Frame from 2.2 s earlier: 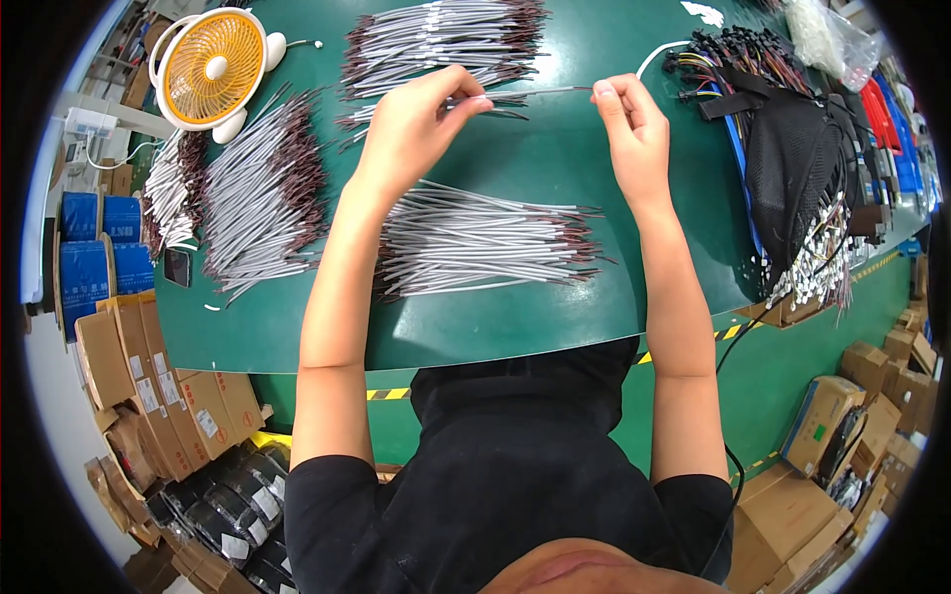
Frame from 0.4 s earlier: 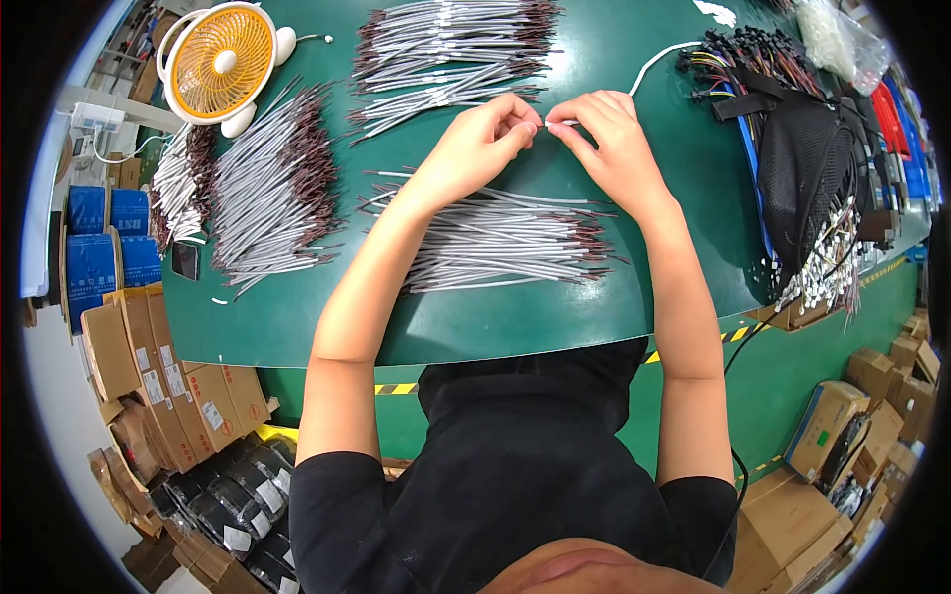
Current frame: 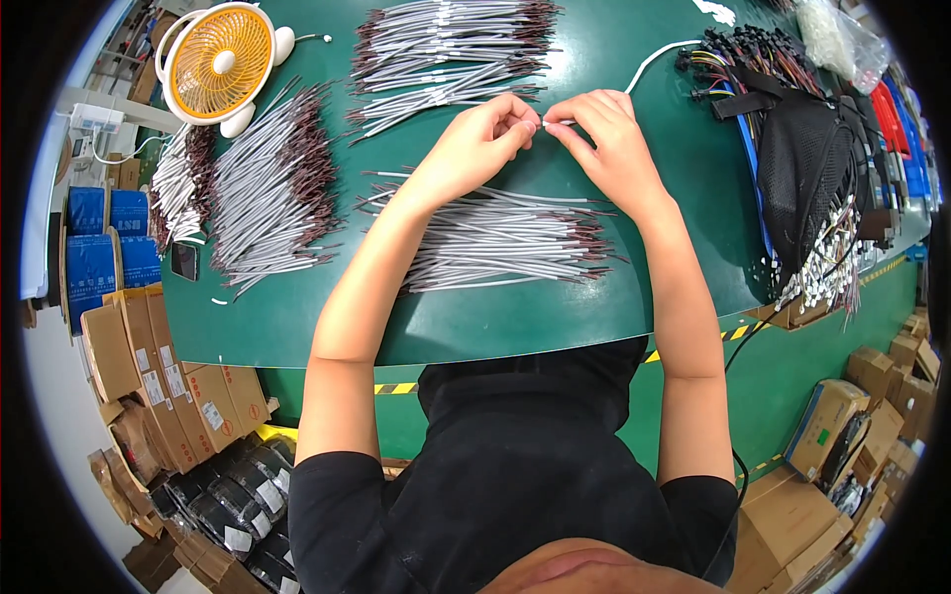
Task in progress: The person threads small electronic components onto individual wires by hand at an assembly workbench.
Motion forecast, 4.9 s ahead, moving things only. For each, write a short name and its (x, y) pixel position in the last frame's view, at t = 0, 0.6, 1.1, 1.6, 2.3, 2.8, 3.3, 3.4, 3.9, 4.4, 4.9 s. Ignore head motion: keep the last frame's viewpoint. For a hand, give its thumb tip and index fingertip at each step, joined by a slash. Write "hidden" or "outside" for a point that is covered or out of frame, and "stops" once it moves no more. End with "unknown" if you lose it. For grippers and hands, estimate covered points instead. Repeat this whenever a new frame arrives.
long white sleeve tubing: (640, 70) (653, 94) (655, 92) (664, 56) (679, 80) (672, 82) (662, 78) (657, 82) (630, 88) (626, 91) (631, 96)
gray wire with brown ends: (453, 160) (475, 166) (493, 159) (493, 159) (480, 101) (449, 101) (433, 103) stops
gray wire with brown ends: hidden hidden hidden hidden hidden hidden (481, 185) (471, 174) (442, 182) stops
left hand: (532, 128)/(534, 129) (547, 153)/(543, 107) (552, 147)/(545, 126) (542, 130)/(534, 131) (493, 114)/(483, 107) (439, 104)/(428, 88) (562, 197)/(555, 188) (547, 160)/(539, 152) (522, 137)/(519, 127) stops
right hand: (552, 131)/(558, 124) (548, 144)/(551, 140) (553, 130)/(554, 116) (620, 81)/(616, 76) (605, 84)/(612, 85) (592, 99)/(591, 92) (592, 96)/(587, 93) (576, 102)/(577, 99) (551, 130)/(548, 117) (550, 137)/(547, 120) (549, 138)/(546, 115)

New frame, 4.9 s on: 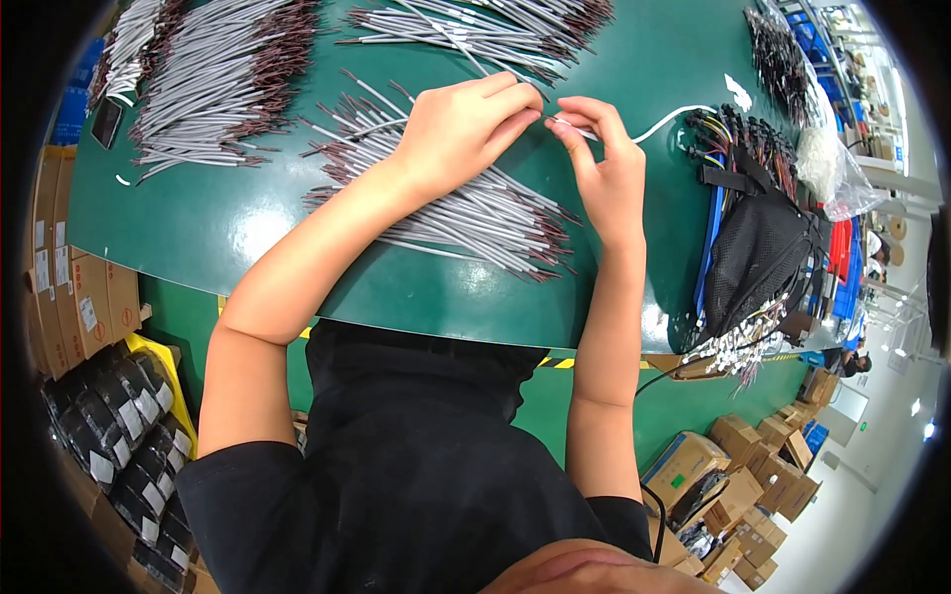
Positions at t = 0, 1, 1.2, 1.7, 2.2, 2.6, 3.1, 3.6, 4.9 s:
long white sleeve tubing: (654, 129) (651, 127) (656, 136) (643, 124) (646, 114) (662, 105) (666, 114) (669, 116) (650, 123)
gray wire with brown ends: (419, 126) (421, 120) (435, 123) (437, 125) (451, 131) (471, 57) (465, 34) (462, 50) hidden
left hand: (531, 118)/(531, 109) (529, 120)/(531, 110) (537, 144)/(544, 126) (543, 144)/(534, 132) (535, 134)/(523, 124) (475, 69)/(469, 58) (464, 39)/(461, 28) (467, 54)/(485, 12) (532, 89)/(526, 95)
right hand: (553, 127)/(562, 104) (555, 125)/(565, 104) (553, 134)/(553, 105) (546, 136)/(542, 104) (551, 125)/(557, 126) (609, 106)/(600, 113) (596, 114)/(595, 107) (602, 119)/(610, 100) (546, 112)/(553, 114)

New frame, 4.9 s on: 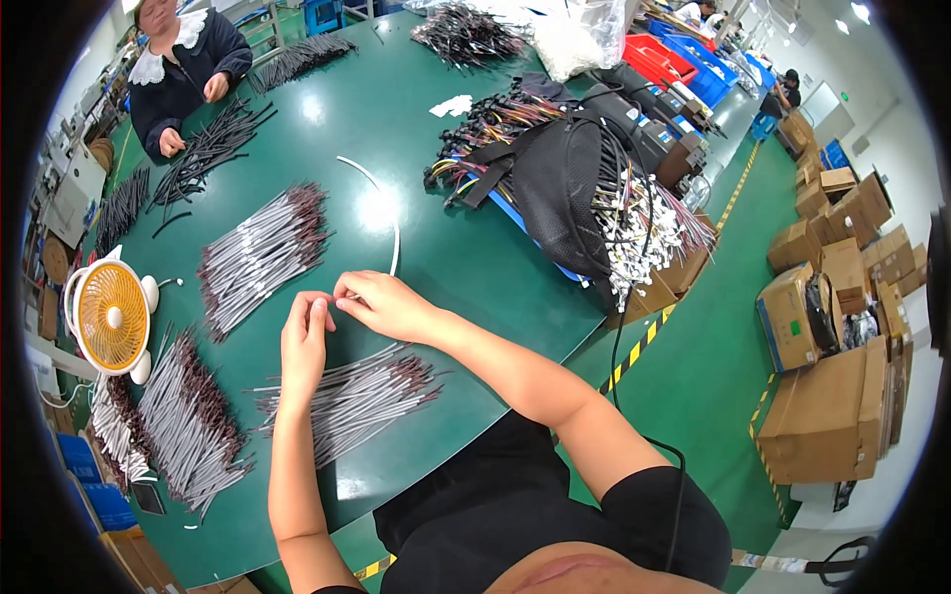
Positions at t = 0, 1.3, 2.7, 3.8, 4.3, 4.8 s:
long white sleeve tubing: (397, 232) (406, 233) (383, 226) (388, 209) (395, 206) (385, 218)
gray wire with brown ends: (302, 356) (316, 361) (308, 355) (259, 295) hidden hidden
left hand: (324, 302)/(328, 306) (351, 326)/(337, 300) (343, 308)/(337, 300) (269, 305)/(259, 303) (321, 335)/(308, 308) (327, 314)/(325, 311)
right hand: (341, 306)/(348, 300) (349, 317)/(348, 311) (346, 289)/(353, 289) (366, 250)/(368, 250) (372, 256)/(375, 243) (354, 276)/(354, 269)

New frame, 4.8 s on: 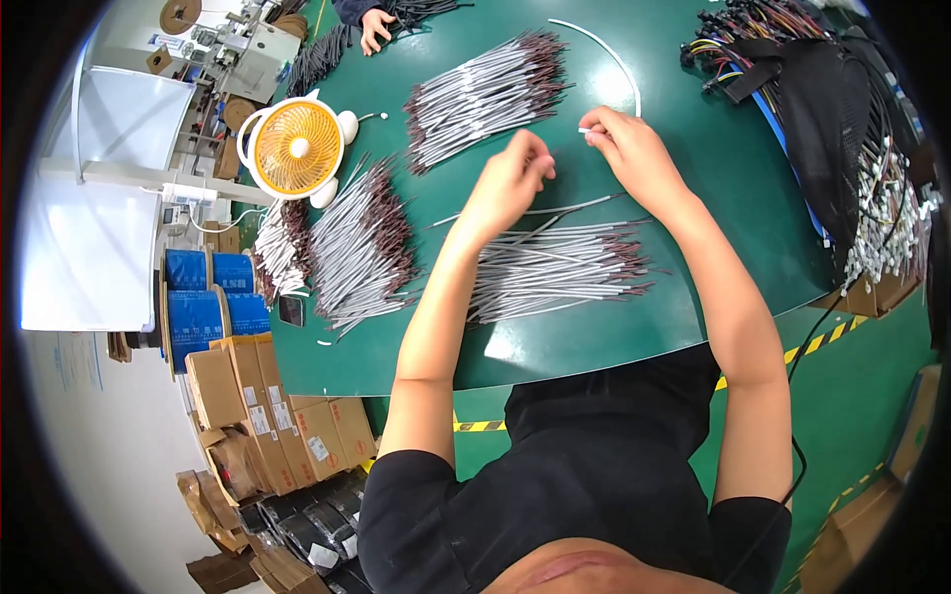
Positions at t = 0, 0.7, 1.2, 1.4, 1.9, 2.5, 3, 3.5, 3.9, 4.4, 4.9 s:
long white sleeve tubing: (633, 83) (628, 91) (624, 99) (618, 99) (610, 93) (616, 99) (620, 86) (624, 77) (627, 89) (629, 96) (639, 89)
gray wire with brown ends: (493, 198) (498, 196) (506, 193) (504, 195) (500, 199) (509, 195) (516, 166) (469, 142) (488, 151) (514, 162) (495, 140)
left hand: (548, 168)/(547, 165) (558, 155)/(559, 160) (580, 182)/(568, 169) (582, 183)/(571, 179) (566, 159)/(563, 170) (581, 173)/(570, 158) (555, 161)/(546, 157) (480, 145)/(467, 139) (511, 156)/(502, 148) (532, 167)/(522, 161) (503, 146)/(488, 120)
right hand: (588, 136)/(589, 129) (575, 153)/(579, 149) (579, 167)/(578, 153) (582, 168)/(575, 149) (575, 150)/(581, 144) (579, 151)/(585, 152) (589, 132)/(599, 135) (617, 119)/(611, 103) (589, 137)/(591, 124) (576, 161)/(583, 156) (601, 126)/(601, 109)

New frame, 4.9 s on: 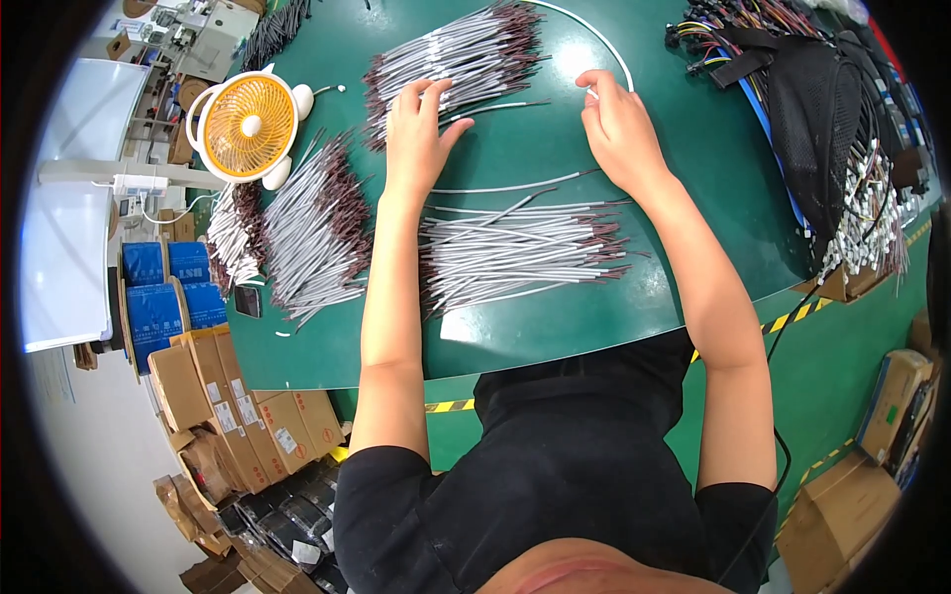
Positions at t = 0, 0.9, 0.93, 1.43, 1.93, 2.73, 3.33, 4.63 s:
long white sleeve tubing: (623, 65) (615, 71) (615, 71) (611, 72) (592, 70) (597, 66) (609, 61) (609, 76)
gray wire with brown ends: (502, 189) (461, 167) (461, 167) (464, 168) (473, 166) (478, 167) (486, 125) hidden
left hand: (471, 118)/(456, 90) (536, 128)/(532, 125) (537, 129)/(533, 126) (542, 139)/(538, 133) (556, 143)/(544, 137) (548, 140)/(540, 135) (484, 135)/(476, 127) (529, 145)/(526, 146)
right hand: (579, 101)/(580, 83) (558, 123)/(564, 117) (558, 123)/(563, 117) (552, 132)/(554, 128) (557, 127)/(560, 127) (559, 113)/(571, 114) (575, 93)/(587, 96) (547, 135)/(552, 131)

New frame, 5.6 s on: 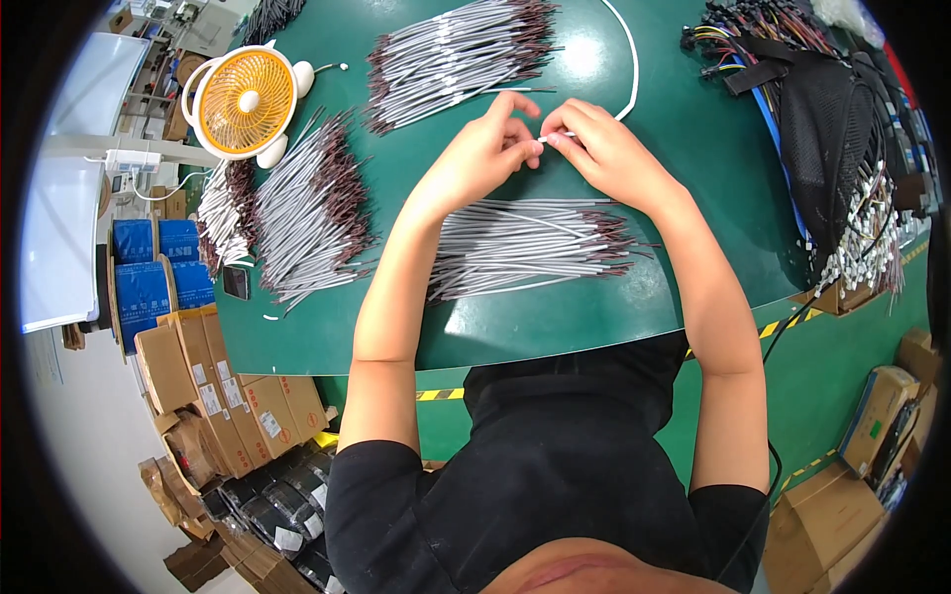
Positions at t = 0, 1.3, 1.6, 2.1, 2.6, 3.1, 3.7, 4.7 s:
long white sleeve tubing: (636, 71) (626, 61) (631, 57) (647, 58) (647, 65) (645, 51) (639, 55) (623, 53)
gray wire with brown ends: (461, 181) (492, 170) (495, 162) (468, 111) (487, 113) (460, 104) stops
gray wire with brown ends: hidden hidden hidden hidden hidden hidden (504, 165) (476, 156)
left hand: (539, 145)/(539, 132) (568, 143)/(553, 128) (556, 135)/(543, 133) (476, 120)/(460, 110) (486, 123)/(473, 113) (582, 201)/(576, 176) (568, 163)/(568, 151) (546, 121)/(540, 119)
right hand: (554, 138)/(556, 132) (558, 120)/(571, 120) (577, 98)/(587, 99) (586, 88)/(596, 85) (568, 117)/(574, 109) (608, 88)/(604, 78) (581, 104)/(584, 100) (570, 111)/(573, 105)

